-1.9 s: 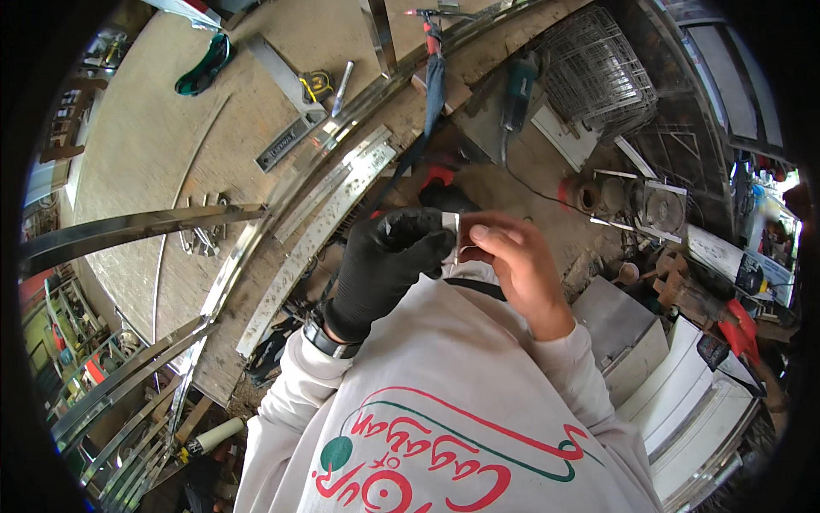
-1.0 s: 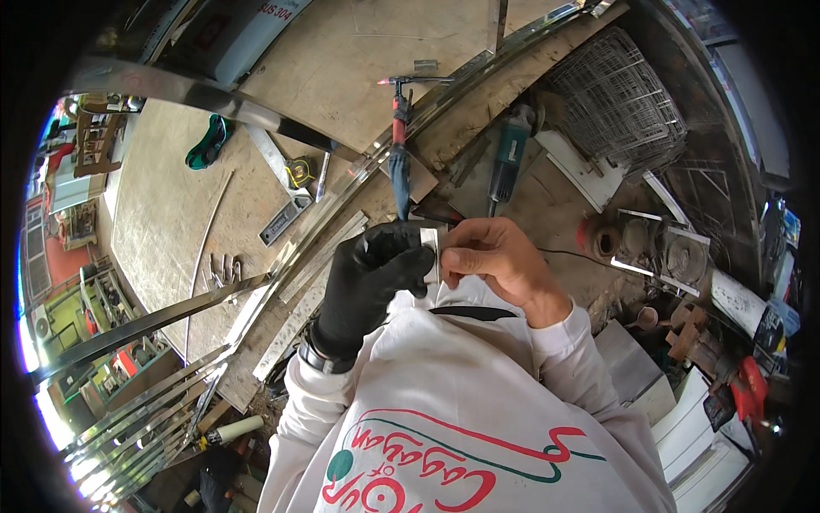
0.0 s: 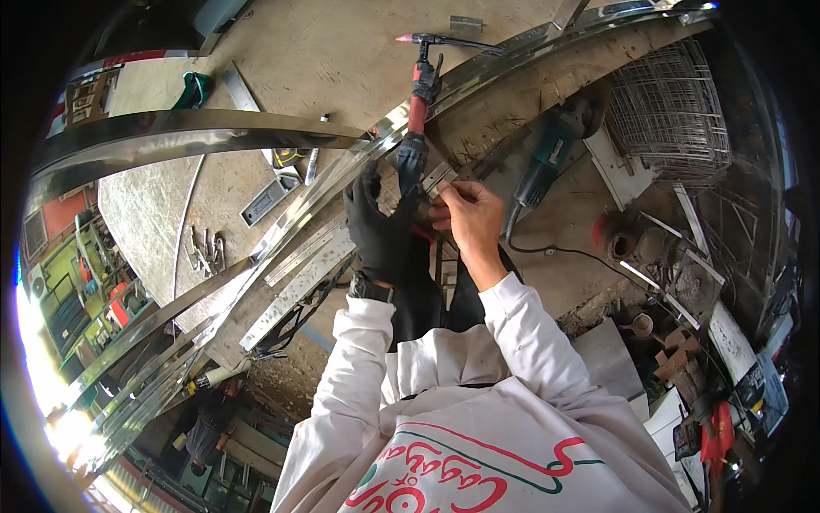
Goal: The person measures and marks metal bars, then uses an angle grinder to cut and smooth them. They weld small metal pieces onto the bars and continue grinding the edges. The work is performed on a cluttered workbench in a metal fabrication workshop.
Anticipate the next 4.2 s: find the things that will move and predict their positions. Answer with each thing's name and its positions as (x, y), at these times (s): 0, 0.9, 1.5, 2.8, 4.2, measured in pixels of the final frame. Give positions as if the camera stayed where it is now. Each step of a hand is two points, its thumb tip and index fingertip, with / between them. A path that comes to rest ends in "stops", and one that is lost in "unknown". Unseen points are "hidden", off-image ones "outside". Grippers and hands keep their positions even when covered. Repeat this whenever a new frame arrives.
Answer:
teal angle grinder: (552, 151) (560, 148) (579, 266) (543, 238) (527, 236)
left hand: (409, 189)/(388, 166) (429, 199)/(427, 185) (532, 348)/(538, 328) (452, 216)/(445, 199) (449, 194)/(441, 181)
right hand: (441, 182)/(440, 189) (531, 143)/(561, 150) (594, 301)/(565, 236) (527, 237)/(538, 219) (510, 255)/(522, 223)

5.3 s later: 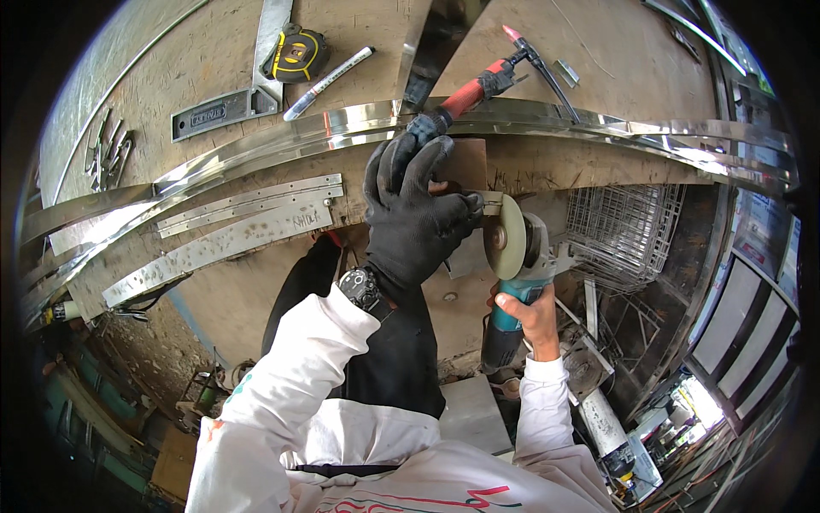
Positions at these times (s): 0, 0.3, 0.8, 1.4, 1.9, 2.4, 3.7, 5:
teal angle grinder: (515, 290) (505, 306) (513, 275) (527, 263) (534, 260) (535, 259) (550, 255) (511, 292)
left hand: (472, 218)/(467, 205) (455, 215)/(470, 199) (446, 202)/(461, 188) (448, 204)/(468, 189) (459, 207)/(467, 191) (451, 203)/(464, 189) (462, 209)/(474, 191) (458, 210)/(467, 188)
right hand: (501, 296)/(506, 269) (487, 312)/(498, 286) (487, 282)/(554, 269) (504, 276)/(569, 251) (511, 277)/(580, 256) (514, 270)/(586, 255) (526, 271)/(598, 250) (487, 310)/(555, 278)

